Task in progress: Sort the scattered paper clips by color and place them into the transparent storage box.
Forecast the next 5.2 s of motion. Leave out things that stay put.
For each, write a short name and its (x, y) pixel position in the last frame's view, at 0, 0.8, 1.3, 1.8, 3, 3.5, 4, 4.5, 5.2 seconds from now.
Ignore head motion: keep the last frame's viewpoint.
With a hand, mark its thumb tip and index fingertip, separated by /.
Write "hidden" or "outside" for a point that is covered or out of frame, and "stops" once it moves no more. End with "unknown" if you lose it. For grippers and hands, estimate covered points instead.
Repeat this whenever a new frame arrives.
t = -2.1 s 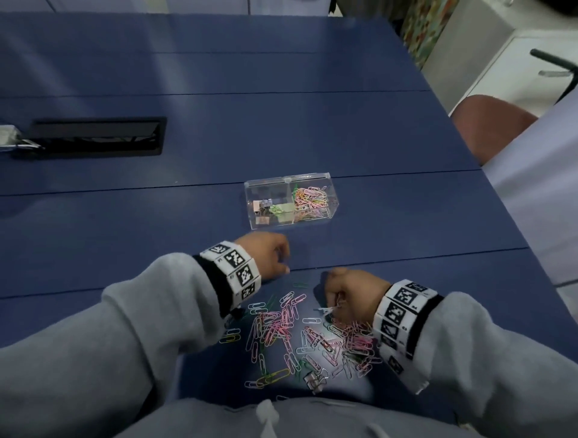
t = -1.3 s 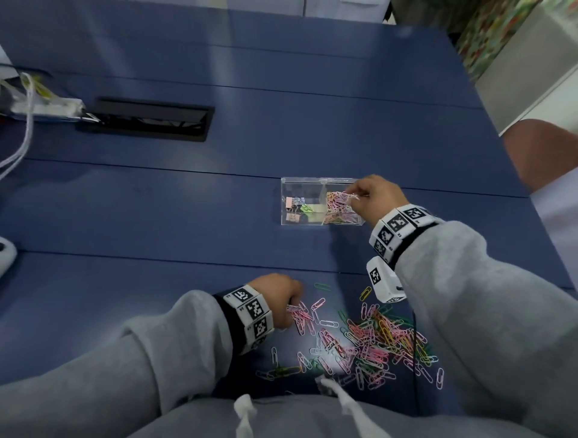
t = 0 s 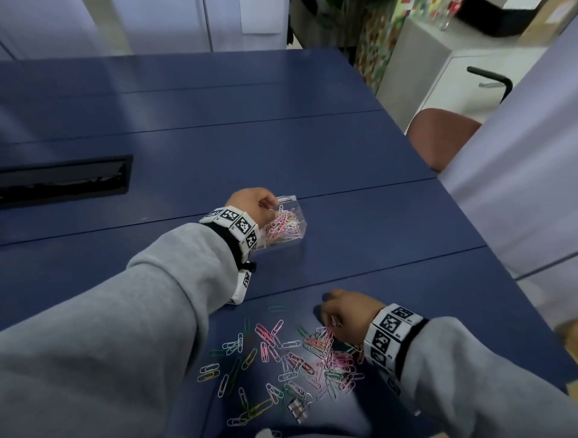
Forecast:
pile of colored paper clips: (298, 363) (298, 363) (298, 363) (298, 363) (330, 368) (321, 363) stops
small bunch of pink paper clips: hidden hidden hidden hidden (342, 309) (344, 306) (309, 203) (278, 225) hidden
small bunch of pink paper clips: hidden hidden hidden hidden hidden hidden (248, 277) (249, 205) (285, 223)
left hand: (277, 211)/(277, 205) (252, 355)/(271, 323) (250, 338)/(259, 336) (253, 327)/(266, 322) (301, 409)/(323, 352) (288, 356)/(298, 357) (252, 283)/(254, 284) (258, 211)/(255, 209) (278, 225)/(287, 213)
right hand: (336, 325)/(326, 326) (288, 198)/(286, 197) (308, 221)/(295, 217) (360, 333)/(361, 297) (338, 311)/(334, 312) (341, 308)/(337, 308) (301, 209)/(298, 206) (282, 223)/(279, 222) (298, 230)/(291, 219)

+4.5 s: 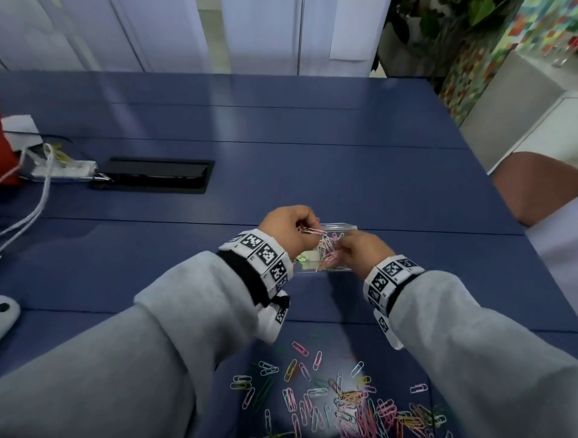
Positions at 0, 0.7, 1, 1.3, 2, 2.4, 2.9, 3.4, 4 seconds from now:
pile of colored paper clips: (348, 406) (348, 406) (348, 406) (348, 406) (334, 404) (346, 404) (334, 394) (319, 392) (311, 386)
small bunch of pink paper clips: (312, 230) (342, 252) hidden hidden hidden hidden hidden hidden hidden
left hand: (319, 237)/(318, 236) (335, 254)/(346, 243) (309, 284)/(314, 271) (263, 377)/(276, 332) (300, 404)/(312, 351) outside/(298, 362) (314, 414)/(316, 323) outside/(281, 357) outside/(273, 348)
right hand: (339, 252)/(336, 250) (354, 263)/(348, 250) (387, 291)/(384, 279) (420, 373)/(422, 342) (358, 408)/(356, 369) outside/(426, 393) outside/(369, 366) outside/(357, 385) outside/(333, 371)

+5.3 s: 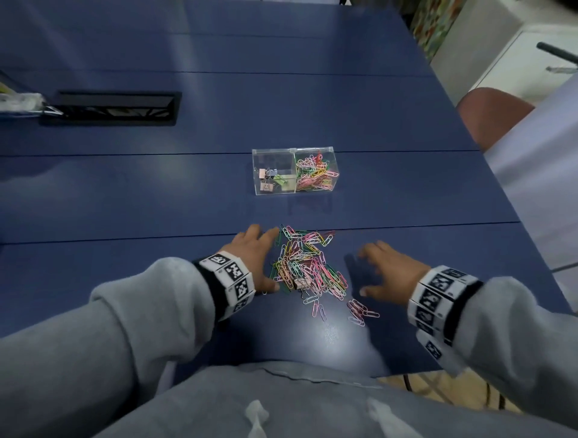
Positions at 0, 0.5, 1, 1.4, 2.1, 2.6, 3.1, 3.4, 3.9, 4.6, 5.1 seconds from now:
pile of colored paper clips: (307, 268) (304, 266) (298, 265) (296, 257) (304, 267) (304, 267) (304, 267) (306, 267) stops
pink binder clip: (302, 283) (305, 286) (309, 290) (312, 292) (284, 156) (284, 164) (285, 172) stops
left hand: (282, 289)/(277, 224) (286, 289)/(284, 252) (276, 270)/(282, 259) (270, 263)/(274, 260) (261, 235)/(259, 229) (306, 149)/(312, 146) (300, 230)/(301, 209) (296, 287)/(303, 241) (280, 259)/(288, 259) (281, 189)/(284, 189) (317, 151)/(315, 152)
right hand: (357, 293)/(359, 255) (316, 294)/(317, 268) (309, 267)/(309, 270) (314, 298)/(300, 287) (290, 155)/(291, 158) (344, 247)/(338, 240) (319, 279)/(316, 232) (318, 283)/(308, 251) (327, 255)/(322, 249) (322, 161)/(314, 158) (360, 216)/(356, 211)

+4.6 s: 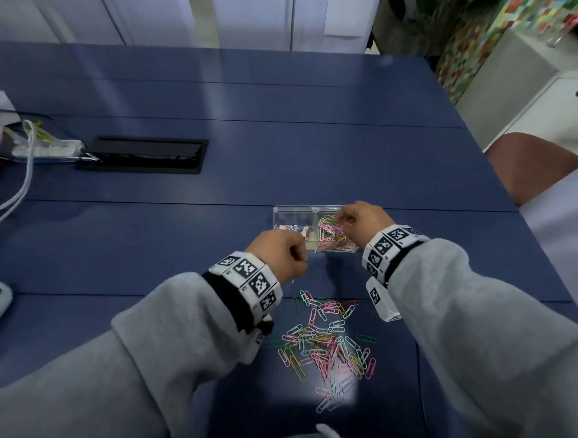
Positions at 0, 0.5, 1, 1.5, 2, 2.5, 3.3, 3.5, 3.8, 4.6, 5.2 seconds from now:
small bunch of colored paper clips: hidden hidden hidden hidden (302, 340) (267, 317) (341, 212) (331, 220) hidden hidden hidden
small bunch of colored paper clips: hidden hidden hidden hidden (357, 357) (361, 223) hidden hidden hidden hidden hidden
small bunch of colored paper clips: hidden hidden hidden hidden hidden hidden hidden hidden hidden (343, 342) (353, 224)
left hand: (301, 260)/(305, 261) (342, 216)/(339, 215) (305, 354)/(313, 312) (299, 363)/(312, 338) (292, 339)/(302, 340) (266, 319)/(269, 319) (345, 220)/(347, 208) (341, 228)/(339, 211) (313, 334)/(320, 288) (291, 342)/(303, 340) (276, 322)/(277, 323)
right hand: (346, 224)/(337, 219) (387, 292)/(382, 284) (354, 388)/(352, 327) (346, 374)/(335, 346) (367, 353)/(358, 351) (352, 226)/(347, 224) (381, 285)/(377, 277) (380, 301)/(376, 286) (351, 319)/(352, 287) (343, 347)/(331, 337) (349, 227)/(342, 223)

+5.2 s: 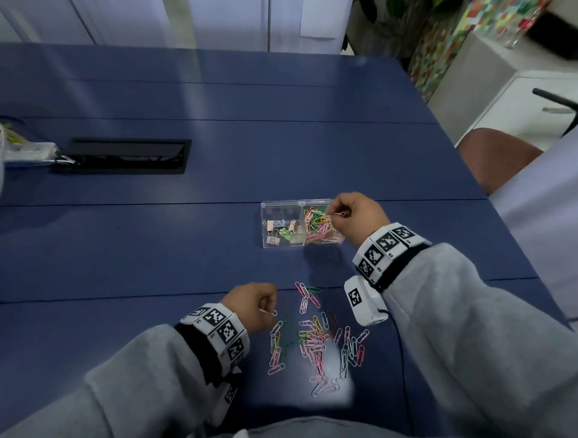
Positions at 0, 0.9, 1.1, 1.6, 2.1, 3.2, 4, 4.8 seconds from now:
left hand: (268, 313)/(270, 313) (325, 220)/(329, 209) (317, 231)/(319, 221) (274, 373)/(294, 317) (272, 346)/(280, 337) (322, 214)/(325, 206) unknown
right hand: (334, 217)/(328, 214) (380, 252)/(373, 246) (363, 310)/(356, 290) (342, 366)/(322, 333) (345, 351)/(335, 347) (342, 215)/(333, 209) unknown

